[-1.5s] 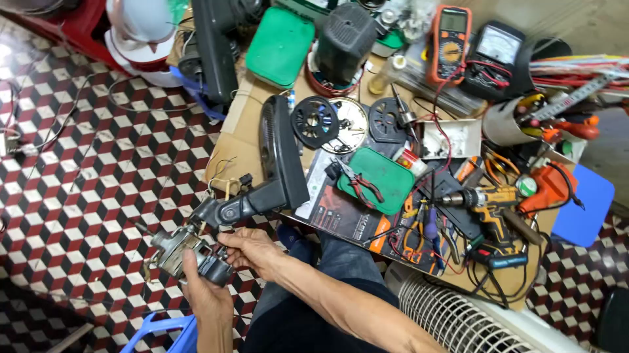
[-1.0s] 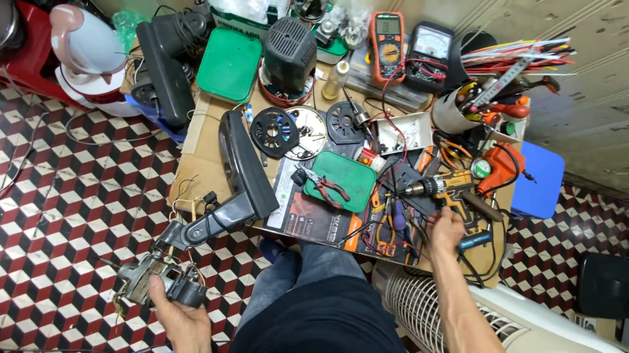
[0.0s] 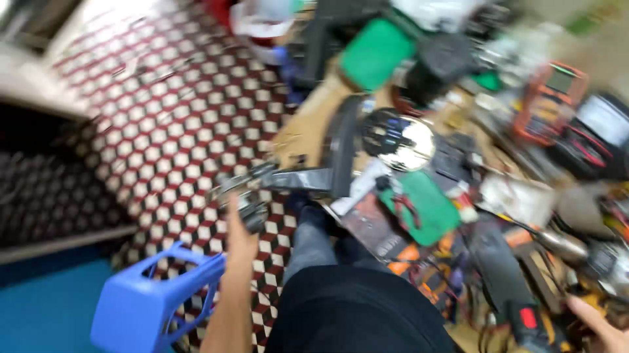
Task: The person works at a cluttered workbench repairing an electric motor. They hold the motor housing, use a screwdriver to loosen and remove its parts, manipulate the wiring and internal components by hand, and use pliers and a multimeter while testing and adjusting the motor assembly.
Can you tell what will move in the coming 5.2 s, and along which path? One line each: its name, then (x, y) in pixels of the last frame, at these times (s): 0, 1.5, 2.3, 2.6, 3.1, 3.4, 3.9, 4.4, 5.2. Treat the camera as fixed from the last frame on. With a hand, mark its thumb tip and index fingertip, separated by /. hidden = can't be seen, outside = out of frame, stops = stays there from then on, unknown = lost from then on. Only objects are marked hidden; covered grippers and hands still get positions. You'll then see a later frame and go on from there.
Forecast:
electric fan motor with dark plastic stand: (255, 186) (240, 180) stops
yellow and black cordless drill: (604, 275) (310, 174) (304, 166) (298, 163) (304, 166) (301, 163) (298, 159) (303, 157) (304, 156)
left hand: (225, 199)/(238, 196) (217, 186)/(239, 186) (216, 186)/(240, 186) (217, 186)/(240, 186) (217, 185)/(239, 185) (217, 184)/(240, 185) (217, 185)/(241, 185) (221, 188)/(242, 186) (223, 187)/(244, 187)
right hand: (574, 324)/(571, 303) (327, 191)/(324, 198) (321, 189)/(319, 199) (315, 188)/(315, 196) (322, 186)/(321, 194) (319, 187)/(318, 195) (320, 185)/(315, 186) (326, 186)/(322, 185) (325, 184)/(324, 186)

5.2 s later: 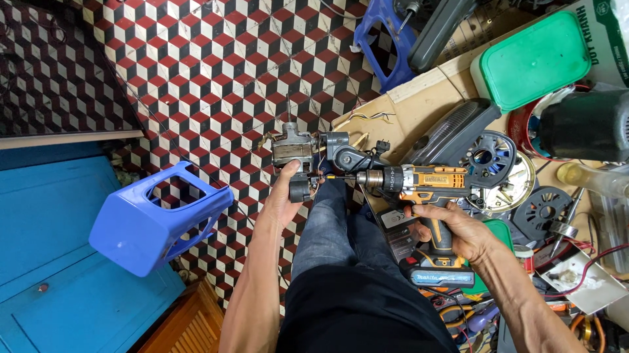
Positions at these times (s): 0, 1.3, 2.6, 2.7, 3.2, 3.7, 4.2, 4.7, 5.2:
electric fan motor with dark plastic stand: (309, 155) (306, 160) (328, 158) stops
yellow and black cordless drill: (432, 190) (430, 192) (457, 219) (458, 217) (457, 218) (453, 222) (452, 220) (448, 222) (418, 243)
left hand: (297, 162)/(312, 162) (290, 170)/(307, 164) (311, 168)/(311, 154) (311, 169)/(314, 156) (308, 167)/(313, 157) (310, 168)/(314, 160) (306, 167)/(316, 161) (307, 167)/(314, 160) (312, 171)/(311, 155)
right hand: (418, 209)/(409, 205) (415, 215)/(406, 209) (432, 237)/(434, 224) (431, 237)/(435, 224) (428, 238)/(433, 224) (426, 240)/(429, 222) (427, 238)/(427, 224) (424, 238)/(423, 227) (430, 260)/(431, 206)

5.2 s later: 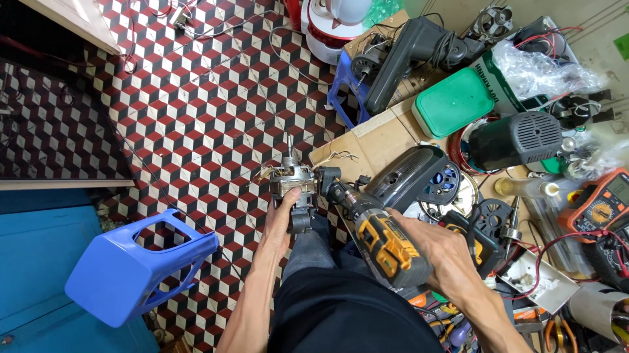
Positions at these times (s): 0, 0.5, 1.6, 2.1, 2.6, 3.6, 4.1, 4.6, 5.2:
electric fan motor with dark plastic stand: (308, 182) (308, 180) (348, 187) (371, 191) (387, 191) (433, 251) (431, 243) (418, 256) (424, 257)
yellow and black cordless drill: (387, 242) (390, 242) outside (509, 351) outside stops
left hand: (296, 193)/(295, 186) (297, 192)/(291, 184) (344, 196)/(326, 166) (385, 204)/(357, 166) (407, 263)/(400, 173) (447, 298)/(412, 232) (371, 235)/(382, 215) (363, 184)/(413, 177) (364, 200)/(410, 178)
right hand: (400, 260)/(394, 210) (411, 264)/(394, 208) outside (506, 352)/outside (362, 229)/(404, 174) (475, 266)/(459, 242) (478, 257)/(463, 243) (503, 293)/(468, 270) (507, 307)/(482, 280)

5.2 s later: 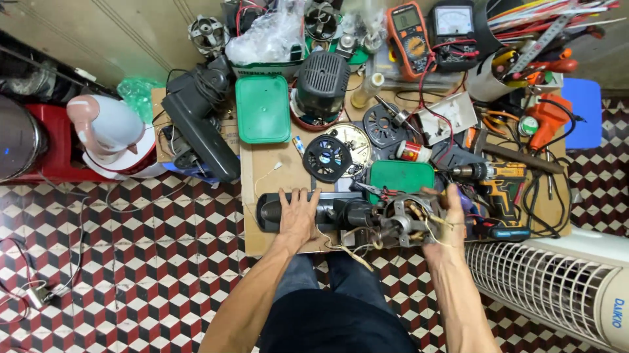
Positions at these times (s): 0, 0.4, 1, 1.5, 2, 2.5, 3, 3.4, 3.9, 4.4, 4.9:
electric fan motor with dark plastic stand: (388, 219) (385, 221) (379, 209) (399, 217) (418, 233) (414, 231) (417, 232) (418, 231) (418, 232) (394, 231) (405, 237)
left hand: (319, 236)/(317, 188) (318, 235)/(323, 185) (317, 233)/(323, 178) (360, 231)/(359, 196) (405, 245)/(389, 242) (406, 230)/(379, 241) (400, 230)/(381, 237) (394, 230)/(386, 245) (398, 248)/(378, 232) (383, 246)/(379, 235) (380, 246)/(374, 222)
right hand: (452, 187)/(425, 188) (457, 200)/(433, 192) (414, 266)/(422, 256) (420, 238)/(454, 215) (426, 236)/(458, 216) (430, 237)/(461, 218) (430, 237)/(462, 219) (431, 239)/(462, 221) (428, 240)/(459, 222) (411, 247)/(444, 216) (421, 259)/(430, 196)

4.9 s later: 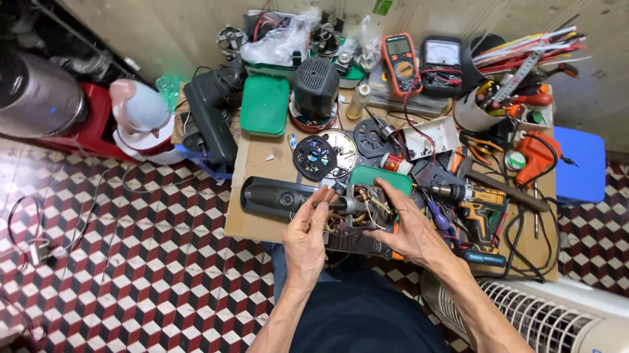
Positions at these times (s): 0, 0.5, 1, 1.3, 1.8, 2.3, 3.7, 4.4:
left hand: (324, 207)/(325, 189) (328, 203)/(325, 201) (323, 198)/(323, 188) (327, 192)/(327, 195) (332, 188)/(323, 193) (327, 197)/(326, 183) (333, 193)/(332, 199) (373, 231)/(335, 215)
right hand: (368, 235)/(381, 176) (367, 233)/(377, 177) (363, 227)/(370, 173) (368, 224)/(373, 169) (368, 227)/(370, 173) (368, 226)/(369, 172) (370, 226)/(370, 172) (350, 236)/(362, 186)

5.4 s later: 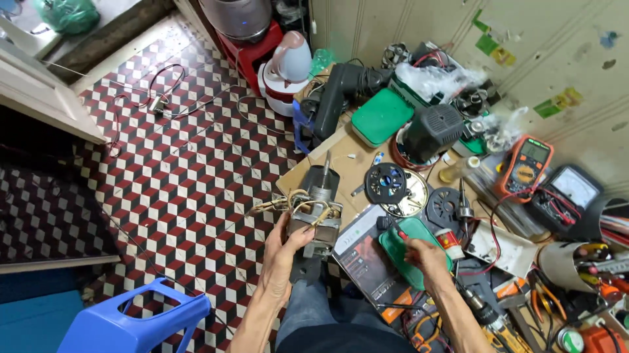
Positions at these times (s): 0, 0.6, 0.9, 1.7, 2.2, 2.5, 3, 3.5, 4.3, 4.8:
electric fan motor with dark plastic stand: (314, 218) (306, 196) (306, 195) (317, 189) (324, 212) (323, 216) stops
red-handled pliers: (403, 236) (386, 185) (411, 150) (431, 215) (405, 247) stops
left hand: (308, 232)/(306, 206) (297, 203)/(308, 189) (302, 202)/(310, 187) (311, 203)/(317, 181) (322, 232)/(321, 199) (320, 237)/(318, 203) stops
right hand: (410, 241)/(407, 243) (404, 201)/(384, 181) (404, 169)/(395, 150) (424, 222)/(431, 230) (379, 167)/(361, 163) (357, 178)/(352, 184) (354, 179)/(345, 183) (356, 177)/(343, 175) (353, 174)/(340, 174) (353, 167)/(338, 169)

